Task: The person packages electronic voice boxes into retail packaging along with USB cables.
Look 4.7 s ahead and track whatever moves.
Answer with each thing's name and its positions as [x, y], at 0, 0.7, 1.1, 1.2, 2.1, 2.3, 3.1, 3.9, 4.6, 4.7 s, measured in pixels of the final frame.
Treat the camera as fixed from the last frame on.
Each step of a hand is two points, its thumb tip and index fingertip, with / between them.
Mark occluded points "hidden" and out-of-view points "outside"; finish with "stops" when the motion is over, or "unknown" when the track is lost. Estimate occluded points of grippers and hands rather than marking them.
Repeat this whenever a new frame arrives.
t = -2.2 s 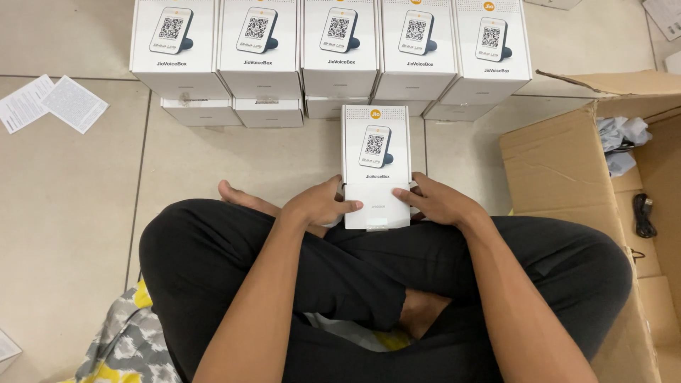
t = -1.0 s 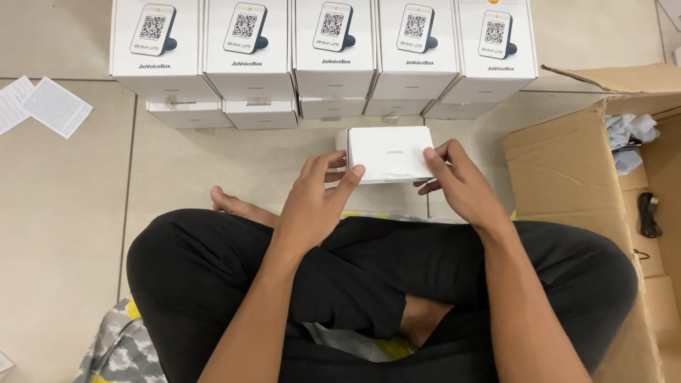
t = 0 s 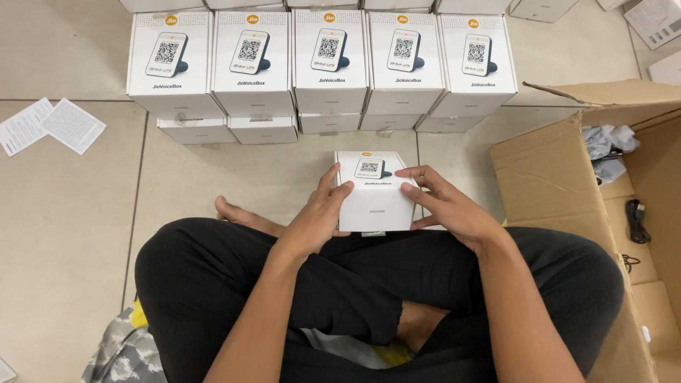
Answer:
white JioVoiceBox retail box: [373, 191] [373, 188] [373, 193] [374, 192] [381, 187] [385, 184] [383, 170] [374, 166] stops
left hand: [348, 183]/[336, 167] [341, 166]/[336, 160] [334, 166]/[337, 162] [336, 171]/[339, 161] [340, 181]/[339, 166] [347, 196]/[338, 179] [394, 210]/[380, 196] [393, 208]/[386, 172] [393, 217]/[392, 200] [402, 216]/[399, 199]
right hand: [405, 185]/[396, 179] [380, 224]/[378, 207] [381, 228]/[384, 206] [389, 216]/[385, 193] [420, 148]/[427, 135] [423, 133]/[431, 124] [422, 119]/[437, 102] [428, 153]/[443, 106] [413, 109]/[425, 64] [433, 142]/[451, 88]

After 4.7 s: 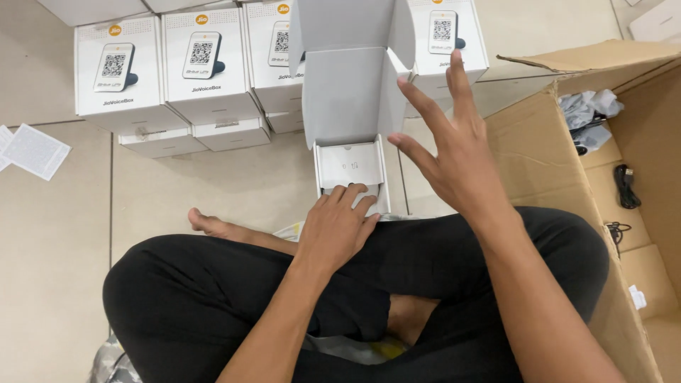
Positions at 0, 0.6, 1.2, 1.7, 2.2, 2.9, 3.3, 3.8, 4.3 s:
white QR code card: hidden hidden outside outside outside [343, 186] [333, 175] [330, 176] [323, 182]
left hand: [375, 217]/[371, 200] [673, 348]/outside outside outside outside [329, 207]/[317, 193] [338, 218]/[321, 196] [334, 216]/[319, 196] [264, 126]/[265, 110]
right hand: [392, 141]/[402, 85] outside outside outside outside [365, 198]/[366, 175] [345, 194]/[346, 167] [346, 197]/[357, 165] [396, 111]/[398, 86]

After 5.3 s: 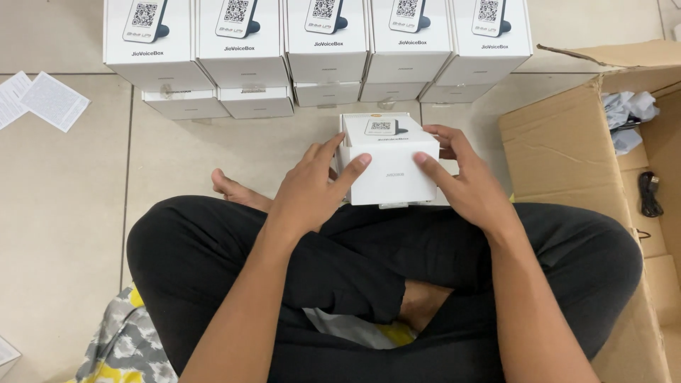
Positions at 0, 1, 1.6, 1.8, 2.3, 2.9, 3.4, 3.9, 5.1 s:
white JioVoiceBox retail box: [387, 162] [371, 160] [382, 147] [384, 150] [383, 151] [384, 181] [452, 134] [518, 30] [518, 31]
left hand: [369, 158]/[339, 139] [354, 184]/[337, 201] [360, 170]/[339, 166] [351, 154]/[338, 158] [351, 172]/[335, 154] [350, 164]/[342, 151] [435, 186]/[397, 131] [511, 82]/[479, 12] [363, 217]/[300, 158]
right hand: [423, 155]/[429, 131] [391, 191]/[404, 186] [418, 165]/[417, 162] [448, 143]/[422, 153] [420, 155]/[425, 162] [419, 152]/[415, 150] [488, 184]/[510, 170] [546, 67]/[571, 55] [459, 136]/[476, 91]

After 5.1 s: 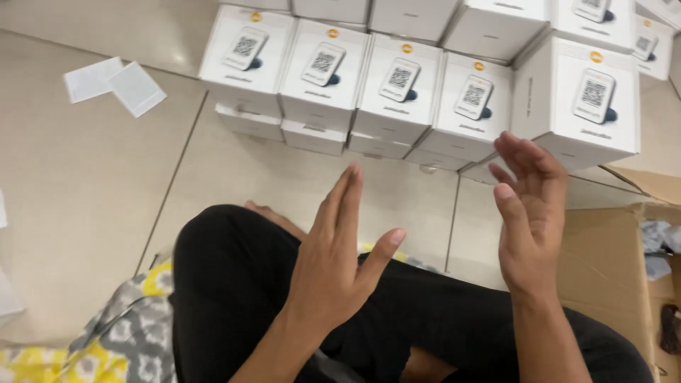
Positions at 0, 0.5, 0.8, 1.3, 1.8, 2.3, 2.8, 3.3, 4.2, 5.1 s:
white JioVoiceBox retail box: hidden outside outside outside outside [19, 169] outside [255, 264] [401, 209] [391, 214]
left hand: [398, 237]/[352, 171] [16, 325]/outside outside [1, 190]/outside outside [39, 172]/outside outside [134, 261]/[173, 217] [373, 211]/[358, 209] [359, 197]/[364, 209]
right hand: [503, 186]/[528, 149] [84, 278]/[76, 225] outside [31, 281]/[50, 251] [6, 280]/[31, 260] [44, 252]/[96, 206] [58, 230]/[125, 176] [337, 271]/[343, 214] [427, 230]/[438, 214] [400, 267]/[397, 237]

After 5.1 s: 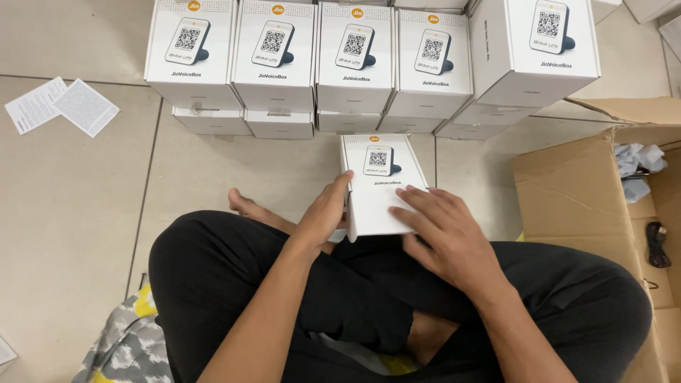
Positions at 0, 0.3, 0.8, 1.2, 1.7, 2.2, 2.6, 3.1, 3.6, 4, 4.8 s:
white JioVoiceBox retail box: [383, 184] [387, 178] [391, 164] [392, 169] [392, 168] [390, 170] [389, 156] [387, 163] [388, 168] [386, 167] [388, 162]
left hand: [347, 172]/[354, 184] [350, 186]/[346, 176] [356, 198]/[348, 186] [358, 200]/[349, 191] [358, 203]/[351, 186] [358, 202]/[359, 180] [361, 208]/[363, 181] [355, 218]/[362, 209] [353, 222]/[362, 216] [369, 219]/[363, 203] [366, 195]/[352, 153]
right hand: [402, 236]/[394, 205] [424, 201]/[420, 191] [450, 92]/[462, 68] [450, 95]/[456, 65] [440, 142]/[442, 110] [424, 177]/[430, 150] [410, 181]/[406, 158] [413, 168]/[414, 158] [414, 151]/[406, 133] [415, 159]/[420, 132] [436, 145]/[452, 102]

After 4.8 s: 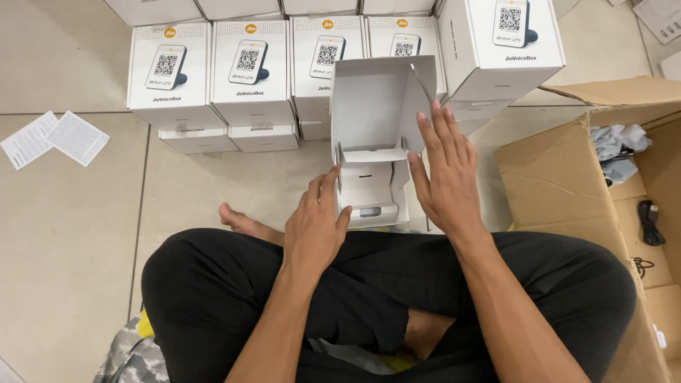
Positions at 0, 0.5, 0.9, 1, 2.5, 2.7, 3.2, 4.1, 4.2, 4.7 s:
left hand: [349, 208]/[332, 167] [343, 214]/[335, 194] [345, 207]/[330, 195] [345, 205]/[331, 195] [192, 104]/[209, 120] [194, 99]/[209, 117] [190, 90]/[200, 110] [242, 96]/[273, 117] [242, 94]/[271, 116] [195, 106]/[193, 125]
right hand: [412, 155]/[422, 114] [420, 139]/[437, 100] [439, 146]/[466, 103] [446, 149]/[472, 105] [470, 104]/[456, 116] [468, 101]/[452, 111] [467, 97]/[454, 113] [440, 93]/[410, 89] [440, 94]/[412, 91] [465, 109]/[459, 117]

